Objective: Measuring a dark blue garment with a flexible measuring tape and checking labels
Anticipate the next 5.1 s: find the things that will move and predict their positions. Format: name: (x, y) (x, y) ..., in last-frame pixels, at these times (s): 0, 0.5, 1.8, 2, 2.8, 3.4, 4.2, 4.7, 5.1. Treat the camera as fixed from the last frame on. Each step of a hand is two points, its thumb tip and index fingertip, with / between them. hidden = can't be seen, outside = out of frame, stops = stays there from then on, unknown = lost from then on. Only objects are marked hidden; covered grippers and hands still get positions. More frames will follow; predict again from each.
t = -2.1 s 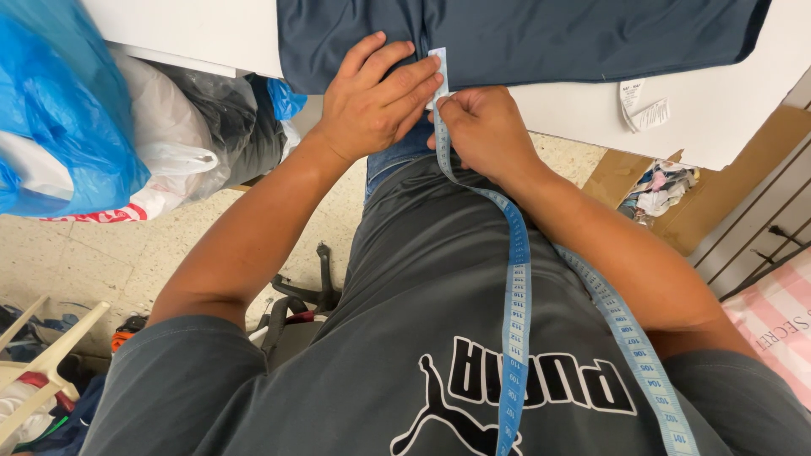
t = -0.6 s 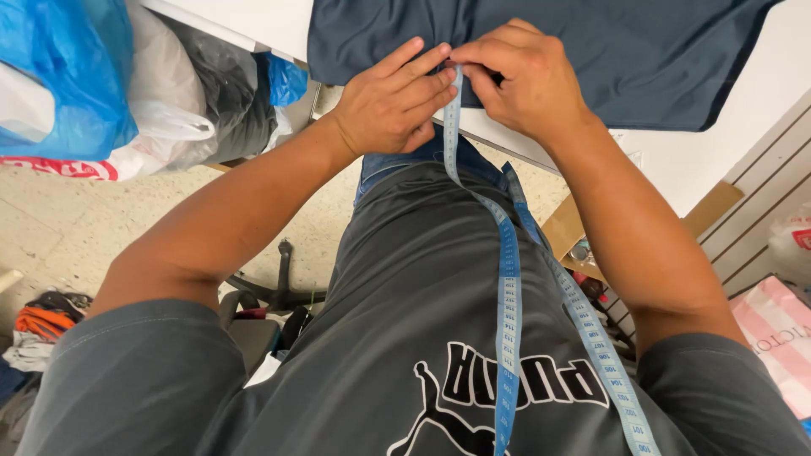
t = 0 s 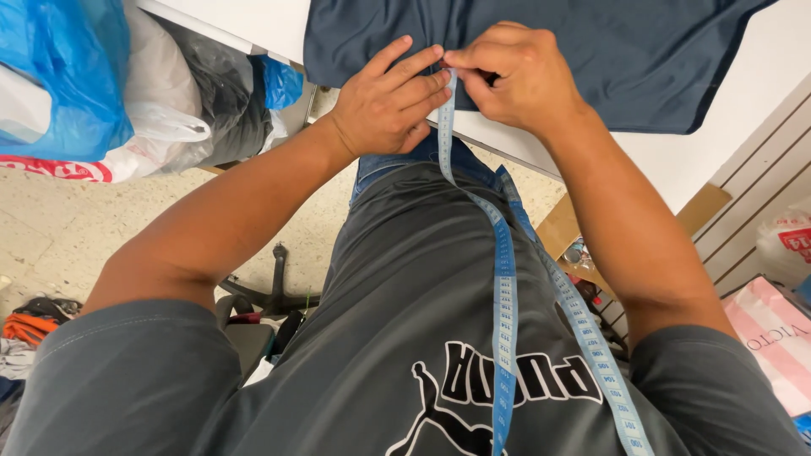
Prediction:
dark blue satin garment: (570, 44) (570, 44) (520, 40) (508, 62) (468, 288) hidden (470, 418) (654, 259) (513, 46)
blue measuring tape: (504, 247) (508, 254) (374, 341) (471, 274) stops
left hand: (425, 106)/(449, 90) (429, 108)/(451, 92) (368, 74)/(390, 44) (311, 57)/(322, 27) (136, 139)/(151, 133) (220, 76)/(219, 103) (365, 368)/(382, 329) (513, 276)/(529, 263) (439, 123)/(456, 98)
right hand: (462, 63)/(449, 61) (471, 66)/(449, 60) (636, 119)/(656, 112) (634, 155)/(644, 147) (705, 297)/(712, 293) outside (544, 272)/(566, 263) outside (618, 145)/(634, 108)

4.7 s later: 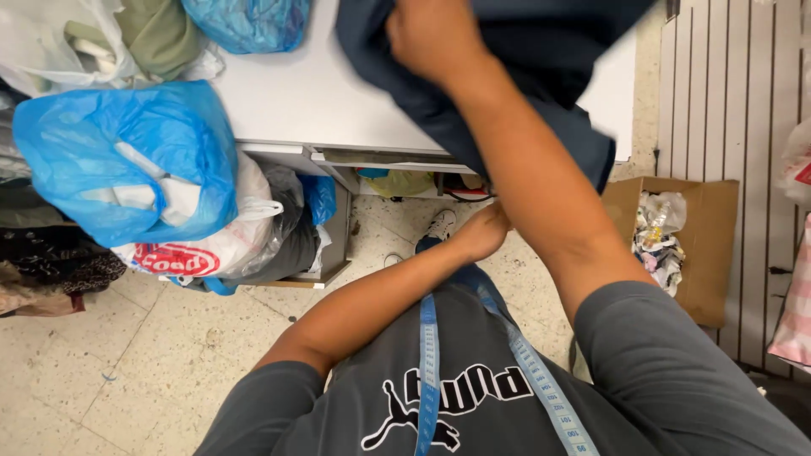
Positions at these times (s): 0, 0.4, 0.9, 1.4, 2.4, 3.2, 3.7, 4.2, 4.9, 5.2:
dark blue satin garment: (520, 63) (435, 82) (440, 52) (422, 40) outside outside outside stops
left hand: (517, 214)/(527, 206) (415, 129)/(420, 114) (404, 59)/(387, 37) (329, 3)/(328, 9) (414, 5)/(402, 14) (417, 15)/(408, 12) (406, 20)/(404, 22) (392, 23)/(400, 7) (408, 34)/(399, 7) (391, 35)/(398, 11)
right hand: (427, 18)/outside (542, 114)/(539, 94) (547, 36)/(544, 22) (418, 35)/(412, 26) (449, 0)/(457, 9) (422, 28)/outside (432, 30)/(427, 48) (431, 30)/(429, 53) (430, 30)/(426, 54) (435, 26)/(432, 51)

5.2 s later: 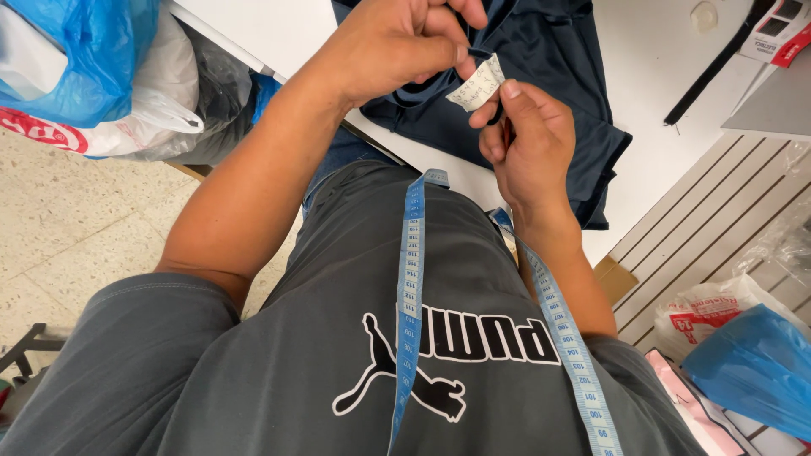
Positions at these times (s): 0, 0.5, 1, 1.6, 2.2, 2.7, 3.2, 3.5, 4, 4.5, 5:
dark blue satin garment: (539, 61) (538, 58) (540, 59) (534, 57) (533, 63) (524, 45) (521, 32) (516, 20) outside outside (497, 23)
left hand: (447, 55)/(479, 29) (463, 70)/(476, 34) (445, 68)/(480, 27) (468, 80)/(487, 41) (464, 79)/(480, 48) (441, 101)/(481, 55) (428, 95)/(480, 53) (467, 73)/(464, 77) (470, 65)/(457, 76) (460, 60)/(458, 72) outside
right hand: (509, 86)/(484, 110) (495, 88)/(478, 107) (462, 102)/(471, 95) (502, 85)/(494, 95) (478, 90)/(465, 105) (492, 86)/(476, 101) (486, 86)/(472, 103) (489, 81)/(472, 95) (487, 71)/(472, 88) (486, 66)/(467, 83) (549, 81)/(554, 62)

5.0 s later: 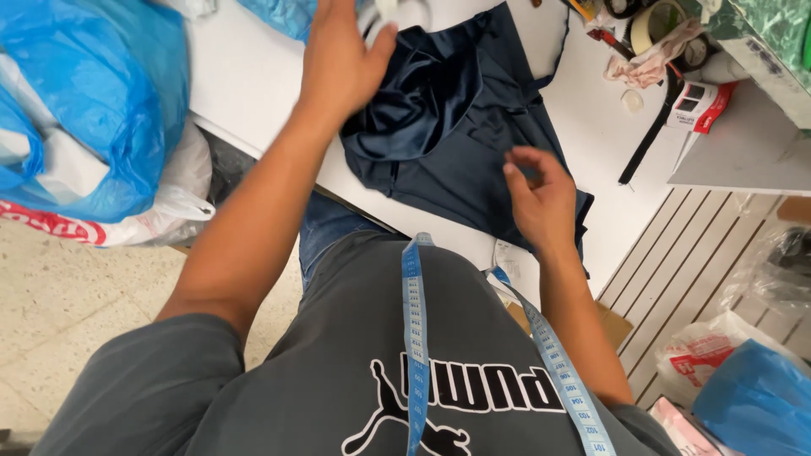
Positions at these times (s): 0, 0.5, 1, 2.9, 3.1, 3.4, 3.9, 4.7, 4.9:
dark blue satin garment: (463, 127) (465, 139) (466, 137) hidden (482, 213) (461, 185) (475, 178) (518, 236) (518, 236)
blue measuring tape: (416, 323) (416, 323) (416, 323) (416, 323) (416, 323) (416, 323) (416, 323) (433, 402) (468, 426)
left hand: (388, 25)/outside (393, 194)/(400, 184) (365, 178)/(377, 170) unknown
right hand: (510, 167)/(512, 151) (561, 247)/(580, 238) (586, 241)/(583, 232) unknown

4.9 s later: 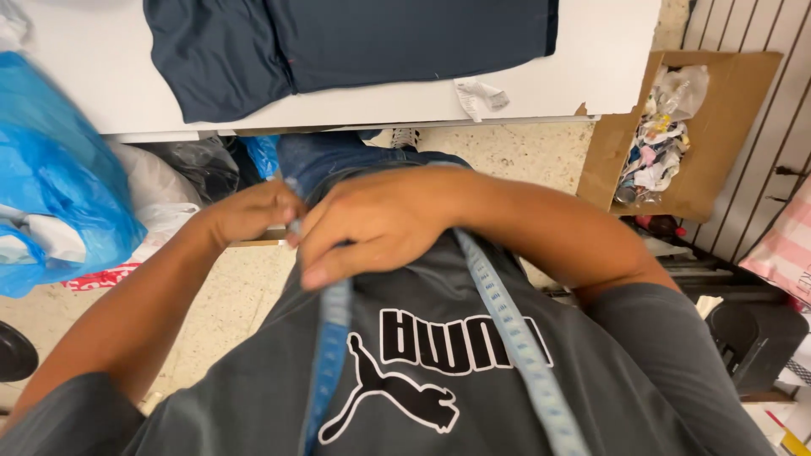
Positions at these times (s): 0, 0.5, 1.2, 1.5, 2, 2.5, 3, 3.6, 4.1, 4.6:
blue measuring tape: (332, 317) (441, 272) (421, 255) (441, 256) (474, 246) (467, 238) (460, 241) (458, 244) (458, 240) (444, 238)
left hand: (303, 214)/(299, 242) (384, 91)/(385, 73) (370, 106)/(388, 92) (394, 110)/(410, 91) (371, 86)/(383, 53) (385, 111)/(407, 96) (382, 116)/(413, 91) (385, 123)/(414, 105) (385, 114)/(416, 92) (384, 111)/(411, 90)
right hand: (315, 277)/(295, 287) (441, 176)/(486, 150) (407, 144)/(399, 137) (397, 162)/(417, 134) (411, 115)/(387, 146) (407, 110)/(402, 142) (410, 100)/(404, 139) (411, 122)/(405, 151) (411, 118)/(408, 156) (412, 45)/(396, 25)

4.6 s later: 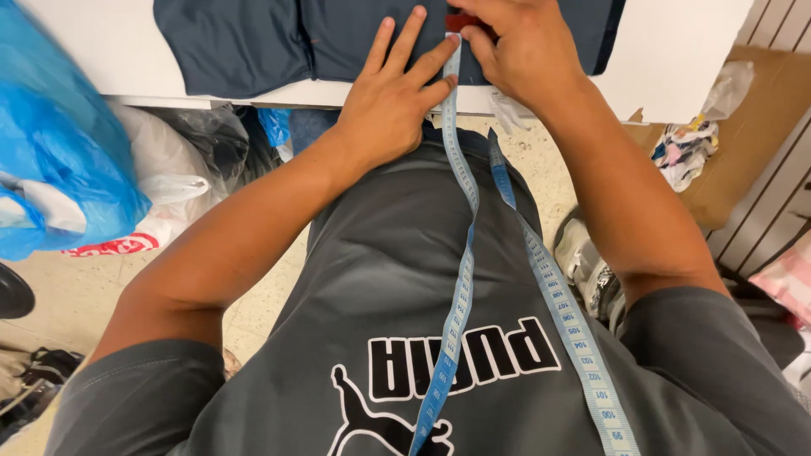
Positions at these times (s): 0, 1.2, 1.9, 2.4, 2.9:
dark blue satin garment: (367, 35) outside outside outside outside
blue measuring tape: (470, 241) (414, 251) stops
left hand: (422, 97)/(456, 77) (376, 86)/(401, 31) (327, 56)/outside (421, 9)/outside outside
right hand: (466, 26)/(452, 0) (564, 7)/outside outside outside (525, 51)/(521, 56)

